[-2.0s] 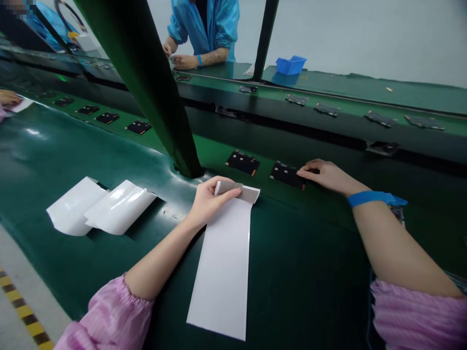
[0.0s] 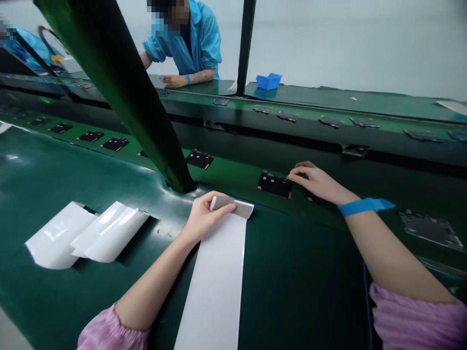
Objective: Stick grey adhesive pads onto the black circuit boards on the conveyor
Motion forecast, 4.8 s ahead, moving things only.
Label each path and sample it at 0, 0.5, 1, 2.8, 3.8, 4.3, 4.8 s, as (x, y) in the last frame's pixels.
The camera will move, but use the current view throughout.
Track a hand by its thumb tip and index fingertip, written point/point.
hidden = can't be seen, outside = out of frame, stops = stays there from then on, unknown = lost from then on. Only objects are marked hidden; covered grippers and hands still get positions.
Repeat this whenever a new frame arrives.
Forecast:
white backing sheet with grey adhesive pads: (215, 277) (220, 273) (216, 278) (213, 274) (206, 276) stops
right hand: (284, 174)/(287, 181) (291, 182)/(295, 189) (357, 198)/(376, 208) unknown

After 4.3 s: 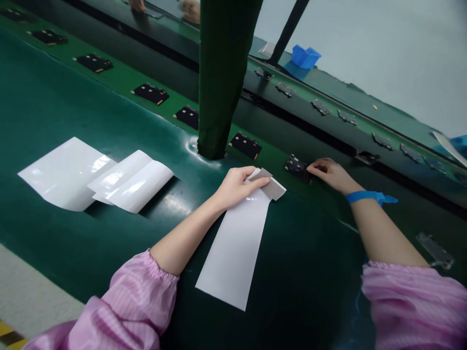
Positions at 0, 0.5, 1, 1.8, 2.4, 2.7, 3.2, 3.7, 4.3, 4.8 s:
left hand: (269, 178)/(263, 185) (270, 180)/(261, 187) (269, 179)/(259, 187) (268, 178)/(261, 186) (270, 178)/(256, 186) (263, 169)/(260, 177) (265, 171)/(259, 182) (265, 171)/(259, 182) (264, 170)/(259, 180) (265, 171)/(266, 168)
right hand: (304, 167)/(308, 169) (282, 174)/(281, 176) (273, 172)/(273, 177) (284, 160)/(288, 160) (266, 170)/(266, 175) (270, 163)/(270, 169) (255, 146)/(257, 153) (266, 150)/(269, 150) (271, 160)/(271, 164) (244, 138)/(245, 142)

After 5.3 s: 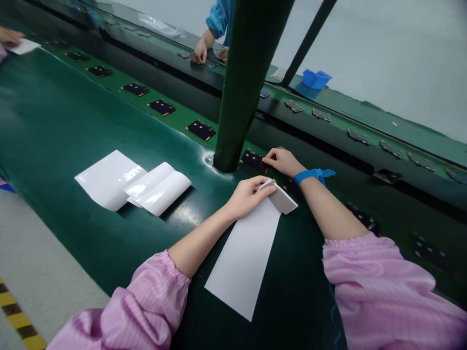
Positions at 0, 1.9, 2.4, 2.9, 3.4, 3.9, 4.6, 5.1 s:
black circuit board: (432, 253) (432, 250) outside outside outside outside outside hidden
black circuit board: (363, 219) (363, 219) (363, 219) (363, 219) (401, 233) (435, 256) (435, 256) hidden
black circuit board: (253, 160) (253, 160) (253, 160) (253, 160) (253, 160) (350, 211) (368, 221) hidden
left hand: (276, 187)/(276, 186) (285, 192)/(277, 190) (283, 191)/(278, 189) (281, 192)/(277, 190) (282, 192)/(277, 189) (282, 192)/(277, 189) (284, 194)/(275, 195) (281, 194)/(275, 196)
right hand: (262, 160)/(266, 162) (400, 239)/(425, 249) (466, 241)/(465, 235) (449, 253)/(440, 248) (380, 225)/(400, 225) (334, 206)/(346, 211) (300, 188)/(297, 189) (296, 171)/(296, 176)

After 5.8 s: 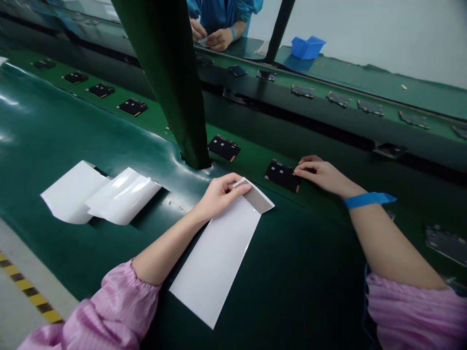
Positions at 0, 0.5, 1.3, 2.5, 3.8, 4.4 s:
right hand: (291, 171)/(292, 175) (281, 184)/(285, 177) (261, 191)/(261, 193) (282, 166)/(286, 172) (265, 161)/(269, 164) (267, 158)/(273, 157)

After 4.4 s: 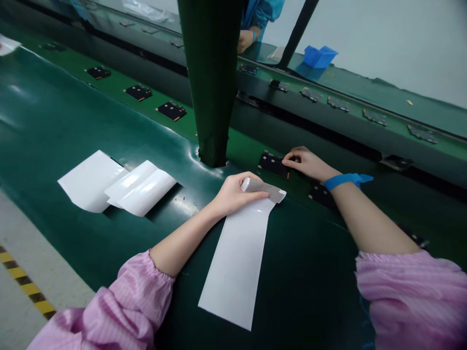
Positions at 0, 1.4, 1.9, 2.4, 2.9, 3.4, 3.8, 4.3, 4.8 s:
black circuit board: (325, 197) (325, 197) (325, 197) (325, 197) (460, 248) outside outside stops
black circuit board: (274, 164) (274, 164) (274, 164) (274, 164) (274, 164) (274, 164) outside (460, 268) (460, 268)
black circuit board: (244, 154) (244, 154) (244, 154) (244, 154) (244, 154) (244, 154) (244, 154) (291, 177) (306, 181)
right hand: (279, 161)/(284, 160) (242, 149)/(245, 152) (323, 160)/(320, 165) unknown

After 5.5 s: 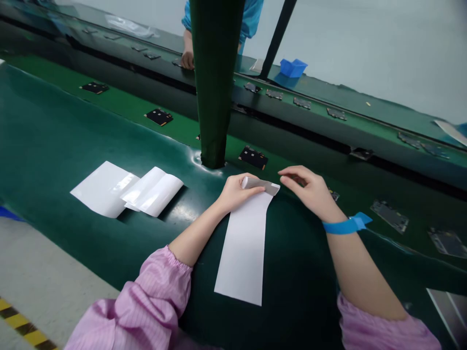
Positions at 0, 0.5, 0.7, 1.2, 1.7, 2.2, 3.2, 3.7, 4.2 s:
white backing sheet with grey adhesive pads: (244, 241) (247, 236) (248, 233) (248, 229) (243, 233) (243, 232) (243, 235) (241, 237) (243, 231)
left hand: (265, 188)/(260, 184) (267, 184)/(259, 181) (268, 186)/(260, 182) (268, 187)/(261, 183) (268, 187)/(261, 183) (264, 182)/(258, 180) (264, 183)/(258, 183) (265, 184)/(259, 182) (260, 176)/(256, 179)
right hand: (282, 174)/(279, 173) (277, 167)/(277, 172) (275, 158)/(276, 162) (281, 164)/(283, 164) (270, 180)/(271, 180) (265, 165)/(269, 167) (274, 156)/(274, 155) (262, 175)/(263, 179) (254, 150)/(255, 153)

